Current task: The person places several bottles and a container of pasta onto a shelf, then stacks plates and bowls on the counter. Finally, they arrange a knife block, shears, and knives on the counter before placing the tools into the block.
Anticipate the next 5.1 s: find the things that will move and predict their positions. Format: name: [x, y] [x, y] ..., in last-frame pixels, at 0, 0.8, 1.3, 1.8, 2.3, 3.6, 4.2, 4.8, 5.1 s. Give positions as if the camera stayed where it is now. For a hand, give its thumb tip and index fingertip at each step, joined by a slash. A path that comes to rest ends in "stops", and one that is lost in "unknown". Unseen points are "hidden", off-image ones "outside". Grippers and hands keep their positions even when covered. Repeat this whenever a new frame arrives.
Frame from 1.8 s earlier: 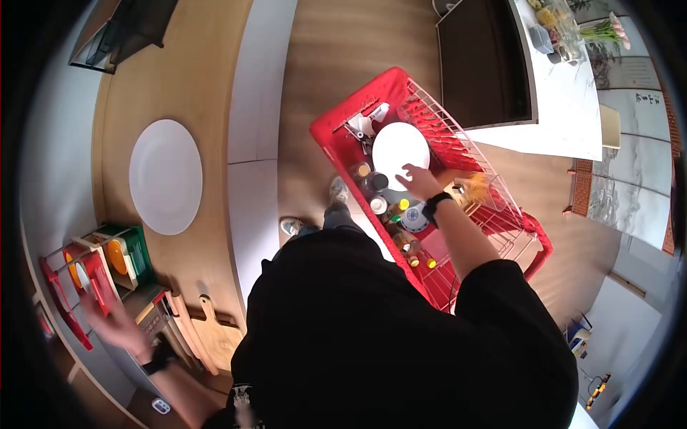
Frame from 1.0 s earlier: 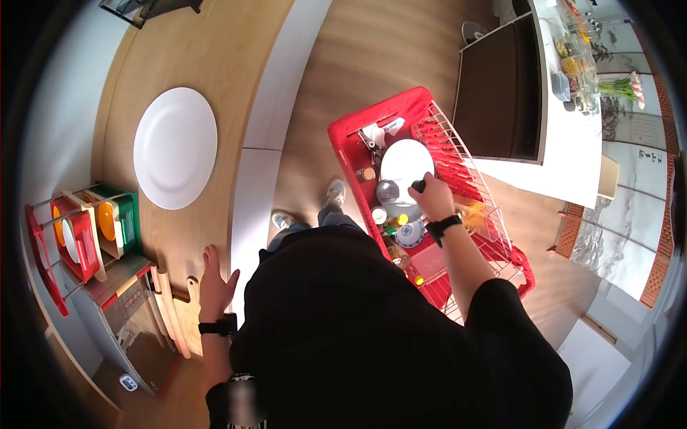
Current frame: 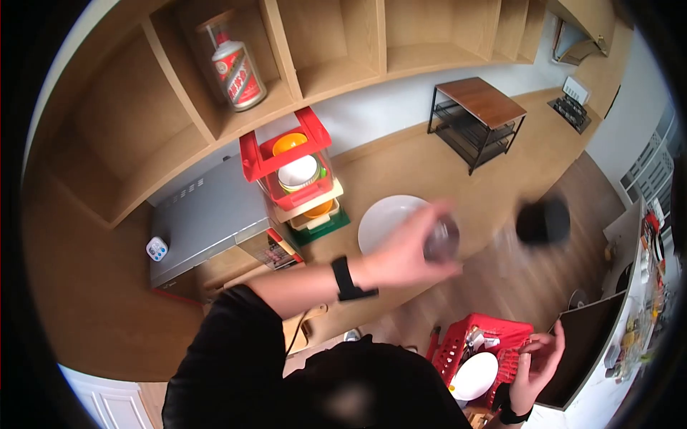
clear bottle with black cap: [485, 231] [323, 17] hidden hidden hidden [298, 49] stops
green-label bottle with yellow cap: [462, 395] [462, 395] [462, 395] [462, 395] [449, 397] [395, 377] [141, 118] [162, 106] hidden
left hand: [453, 265]/[450, 207] [348, 52]/[301, 48] [327, 48]/[309, 34] [383, 329]/[400, 300] [363, 344]/[376, 309] [380, 376]/[400, 333] [153, 125]/[144, 122] [178, 119]/[179, 117] [156, 122]/[146, 112]
right hand: [524, 352]/[558, 322] [496, 377]/[502, 367] [489, 400]/[494, 394] [454, 389]/[460, 387] [446, 394]/[445, 394] [452, 395]/[472, 379] [443, 366]/[455, 346] [440, 387]/[448, 373] [451, 407]/[462, 396]

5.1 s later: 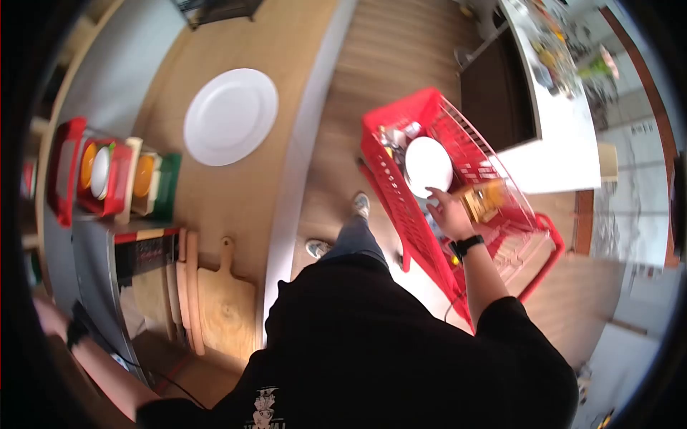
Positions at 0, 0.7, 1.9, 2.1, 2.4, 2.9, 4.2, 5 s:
orange-label bottle with yellow cap: [447, 249] [447, 249] [493, 213] [466, 191] [247, 305] hidden hidden hidden
right hand: [431, 208]/[429, 189] [459, 235]/[462, 234] [507, 224]/[520, 228] [504, 221]/[523, 212] [348, 350]/[382, 256] [311, 198]/[306, 186] [365, 204]/[366, 202] [363, 206]/[367, 209]

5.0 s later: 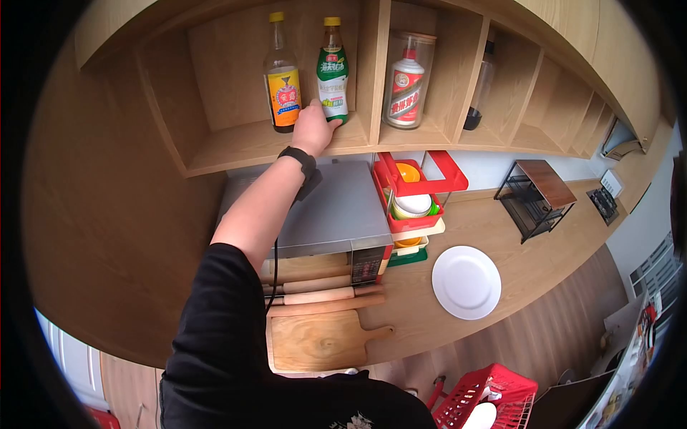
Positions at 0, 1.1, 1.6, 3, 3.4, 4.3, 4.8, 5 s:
dark vinegar bottle with gold cap: [503, 396] [503, 396] [503, 396] [483, 383] [509, 389] [522, 345] [449, 311] [404, 268]
left hand: [337, 123]/[321, 112] [312, 103]/[296, 102] [421, 357]/[441, 341] [416, 354]/[435, 334] [418, 354]/[439, 334] [495, 380]/[510, 344] [442, 355]/[452, 306] [413, 312]/[420, 268]
right hand: [456, 403]/[454, 406] outside outside [471, 387]/[477, 383] [497, 394]/[502, 393] [508, 375]/[541, 337] [453, 334]/[469, 316] [457, 339]/[471, 318]

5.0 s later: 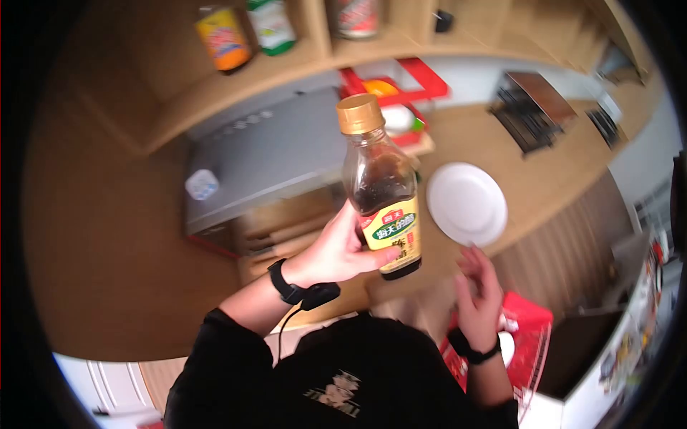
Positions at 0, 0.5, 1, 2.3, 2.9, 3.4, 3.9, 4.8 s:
dark vinegar bottle with gold cap: [382, 195] [184, 49] [185, 53] hidden hidden hidden hidden [180, 53]
glass dispenser bottle with white cap: [488, 336] [488, 336] [488, 336] [488, 336] [467, 342] [480, 343] [502, 338] [503, 337]
left hand: [394, 250]/[397, 194] [185, 61]/[174, 49] [183, 60]/[178, 52] [423, 291]/[444, 255] [418, 285]/[436, 252] [420, 286]/[443, 254] unknown
right hand: [458, 277]/[471, 250] [463, 328]/[464, 322] [461, 339]/[462, 334] [495, 344]/[496, 341] [474, 324]/[479, 318] [483, 332]/[490, 332] [502, 339]/[507, 342] [492, 356]/[520, 338]

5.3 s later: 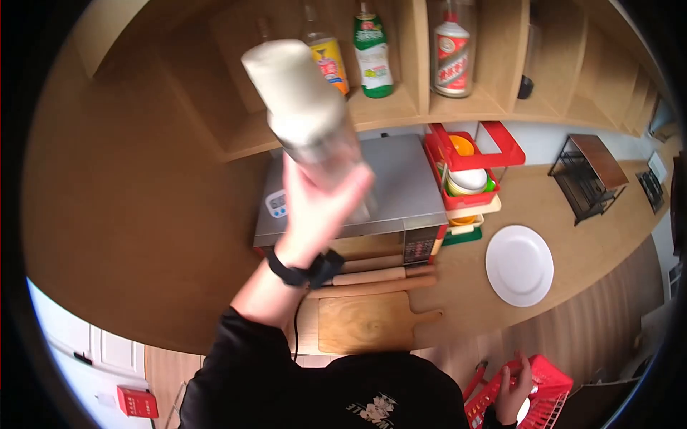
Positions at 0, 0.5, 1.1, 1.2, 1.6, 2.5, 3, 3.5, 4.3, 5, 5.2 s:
glass dispenser bottle with white cap: [315, 129] [239, 82] [238, 71] [239, 71] [239, 87] stops
small yellow oil bottle: [503, 411] [503, 411] [503, 411] [503, 411] [503, 411] [503, 411] [503, 411] [501, 402] hidden [640, 176] [626, 123]
left hand: [369, 175]/[329, 128] [258, 76]/[227, 77] [271, 103]/[236, 106] [273, 106]/[238, 108] [383, 136]/[370, 106] [458, 346]/[487, 322] [457, 343]/[483, 318] [456, 342]/[483, 319] [531, 382]/[549, 362] [614, 209]/[611, 167] [617, 151]/[605, 119]
right hand: [506, 374]/[521, 355] [497, 374]/[504, 364] [494, 386]/[500, 379] [494, 389]/[501, 381] [495, 405]/[504, 396] [497, 415]/[498, 414] [483, 403]/[488, 400] [472, 406]/[478, 406] [576, 412]/[590, 401] [546, 422]/[554, 414] [523, 428]/[531, 423]

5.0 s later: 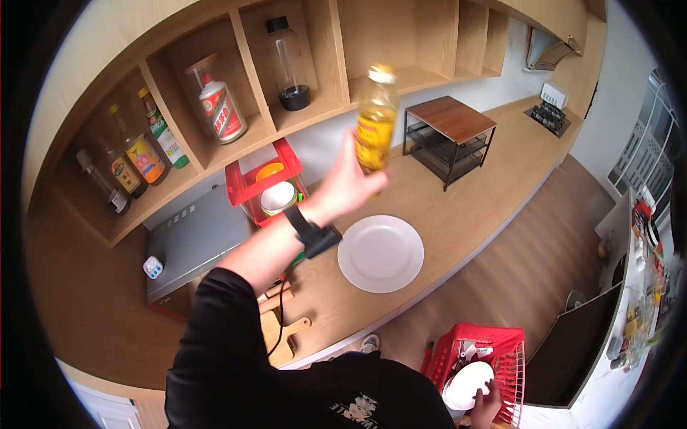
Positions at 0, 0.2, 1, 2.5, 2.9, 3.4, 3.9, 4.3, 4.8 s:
small yellow oil bottle: [375, 123] [363, 77] [352, 49] hidden [350, 59] stops
clear container of pasta: outside outside outside outside outside [529, 402] [471, 257] [446, 218] [457, 196]
left hand: [389, 172]/[372, 131] [382, 108]/[360, 84] [361, 73]/[339, 60] [348, 320]/[343, 303] [340, 335]/[341, 314] [341, 334]/[341, 313] [340, 334]/[339, 313] [343, 329]/[339, 310] [346, 306]/[334, 290]
right hand: [482, 392]/[490, 381] [471, 399]/[479, 391] outside outside outside [528, 412]/[553, 401] [479, 267]/[495, 241] [451, 221]/[458, 196] [460, 205]/[467, 180]

